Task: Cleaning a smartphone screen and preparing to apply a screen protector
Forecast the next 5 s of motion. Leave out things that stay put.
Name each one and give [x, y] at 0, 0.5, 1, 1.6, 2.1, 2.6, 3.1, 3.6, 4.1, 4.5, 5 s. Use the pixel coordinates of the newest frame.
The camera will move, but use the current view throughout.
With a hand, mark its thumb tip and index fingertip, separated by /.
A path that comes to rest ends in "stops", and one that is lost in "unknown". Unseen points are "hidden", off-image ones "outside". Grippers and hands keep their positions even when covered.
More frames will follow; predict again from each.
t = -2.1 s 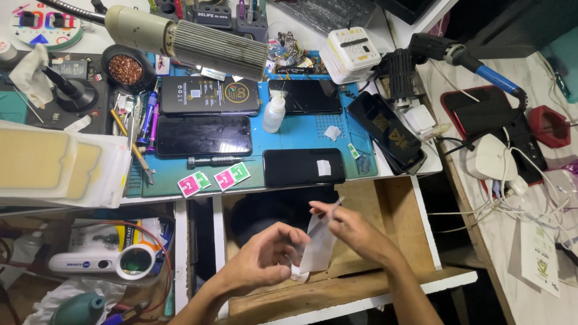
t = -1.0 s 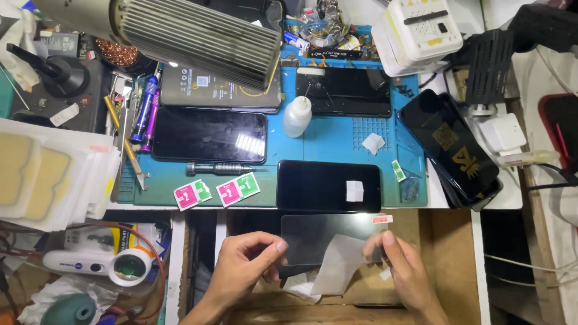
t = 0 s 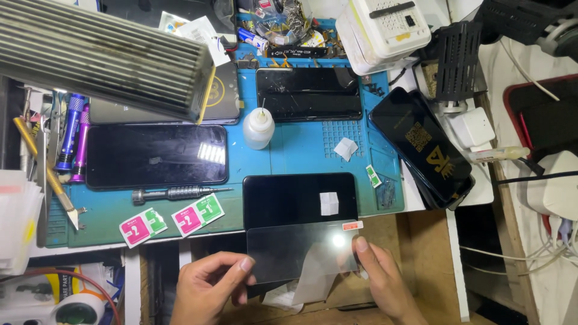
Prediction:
clear glass screen protector with red tab: [303, 252] [307, 248] [302, 243] [303, 217] [303, 213] [301, 209] [301, 207] [303, 262] hidden hidden hidden
small white folded cleaning wipe: [329, 204] [329, 204] [329, 204] [329, 204] [329, 204] [329, 204] [329, 204] [329, 204] [326, 205] [273, 210] [322, 214]
left hand: [249, 262]/[256, 265] [249, 255]/[257, 261] [258, 286]/[243, 215] [263, 247]/[251, 184] [261, 240]/[253, 182] [259, 235]/[231, 160] [257, 237]/[231, 153] [258, 268]/[256, 218] outside outside outside
right hand: [361, 238]/[341, 270] [364, 245]/[351, 269] [363, 237]/[346, 257] [379, 229]/[359, 218] [374, 231]/[363, 204] [368, 234]/[358, 205] [366, 234]/[357, 205] [383, 302]/[378, 286] [325, 252]/[327, 209] [273, 256]/[270, 214] [313, 257]/[313, 214]

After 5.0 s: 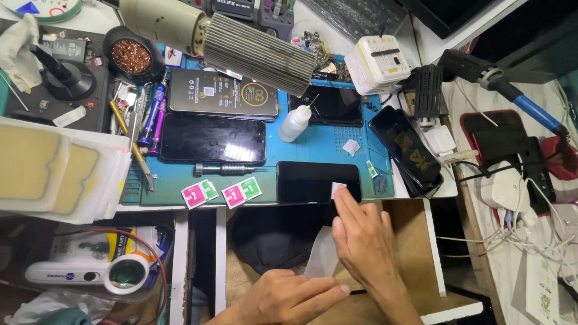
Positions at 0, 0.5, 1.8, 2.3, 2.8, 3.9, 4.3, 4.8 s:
small white folded cleaning wipe: [339, 190] [304, 195] [363, 196] [284, 188] [355, 194] [313, 196] [318, 195] [320, 193]
left hand: [323, 291]/[343, 286] [320, 304]/[340, 288] [321, 291]/[342, 286] [321, 299]/[340, 287] [322, 294]/[340, 287] [321, 300]/[341, 288] outside/[339, 285] [323, 299]/[342, 291]
right hand: [333, 220]/[332, 190] [309, 226]/[306, 196] [357, 225]/[358, 196] [286, 220]/[283, 190] [349, 223]/[350, 194] [312, 230]/[311, 199] [319, 227]/[318, 196] [318, 225]/[318, 195]

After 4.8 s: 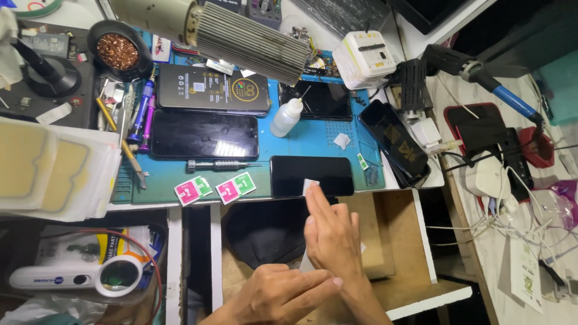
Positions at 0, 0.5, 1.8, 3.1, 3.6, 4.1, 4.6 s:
small white folded cleaning wipe: [311, 188] [329, 188] [291, 183] [338, 182] [309, 179] [334, 178] [294, 178]
right hand: [310, 219]/[308, 189] [327, 219]/[326, 190] [293, 213]/[290, 185] [337, 207]/[335, 181] [308, 207]/[305, 179] [331, 201]/[330, 177] [292, 206]/[290, 178]

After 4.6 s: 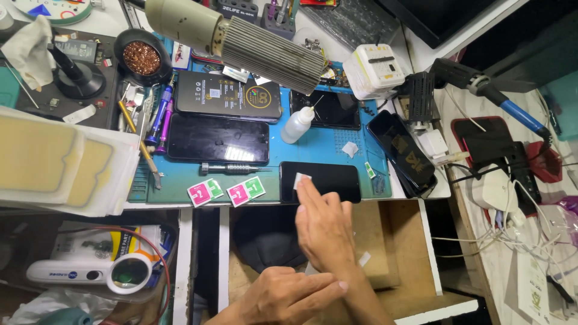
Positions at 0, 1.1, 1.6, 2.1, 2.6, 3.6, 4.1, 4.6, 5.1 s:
small white folded cleaning wipe: [303, 181] [300, 180] [325, 178] [328, 175] [294, 168] [283, 164] [356, 168] [284, 163] [354, 169]
left hand: [322, 291]/[342, 284] [326, 298]/[345, 289] [334, 310]/[351, 294] [327, 307]/[345, 290] [325, 297]/[346, 291] [330, 304]/[349, 291] [331, 305]/[347, 289] [326, 303]/[346, 289] [328, 297]/[345, 287]
right hand: [301, 208]/[298, 182] [301, 203]/[300, 178] [324, 201]/[322, 177] [327, 197]/[324, 176] [292, 192]/[291, 166] [283, 187]/[281, 162] [356, 186]/[353, 166] [282, 186]/[282, 163] [353, 186]/[350, 168]

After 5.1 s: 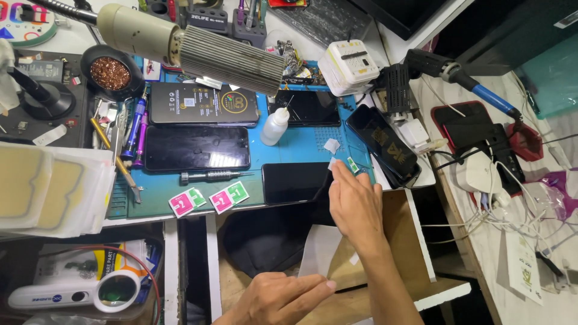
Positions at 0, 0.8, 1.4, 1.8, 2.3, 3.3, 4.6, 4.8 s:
small white folded cleaning wipe: [335, 165] [261, 168] [335, 166] [289, 168] [297, 169] [265, 175] [318, 172] [344, 175]
right hand: [335, 182]/[332, 165] [264, 191]/[261, 169] [338, 183]/[334, 164] [289, 188]/[286, 167] [297, 190]/[295, 171] [267, 201]/[263, 174] [318, 193]/[317, 171] [342, 197]/[339, 173]

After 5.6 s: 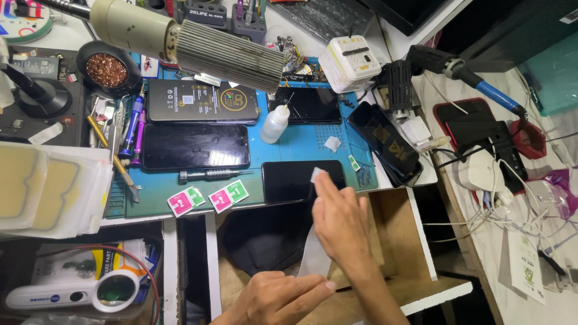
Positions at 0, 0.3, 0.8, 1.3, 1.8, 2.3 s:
small white folded cleaning wipe: [319, 175] [336, 177] [272, 184] [326, 185] [289, 188] [320, 188]
right hand: [318, 199]/[316, 176] [333, 201]/[332, 178] [275, 212]/[272, 184] [322, 209]/[322, 185] [292, 217]/[289, 190] [316, 215]/[315, 189]

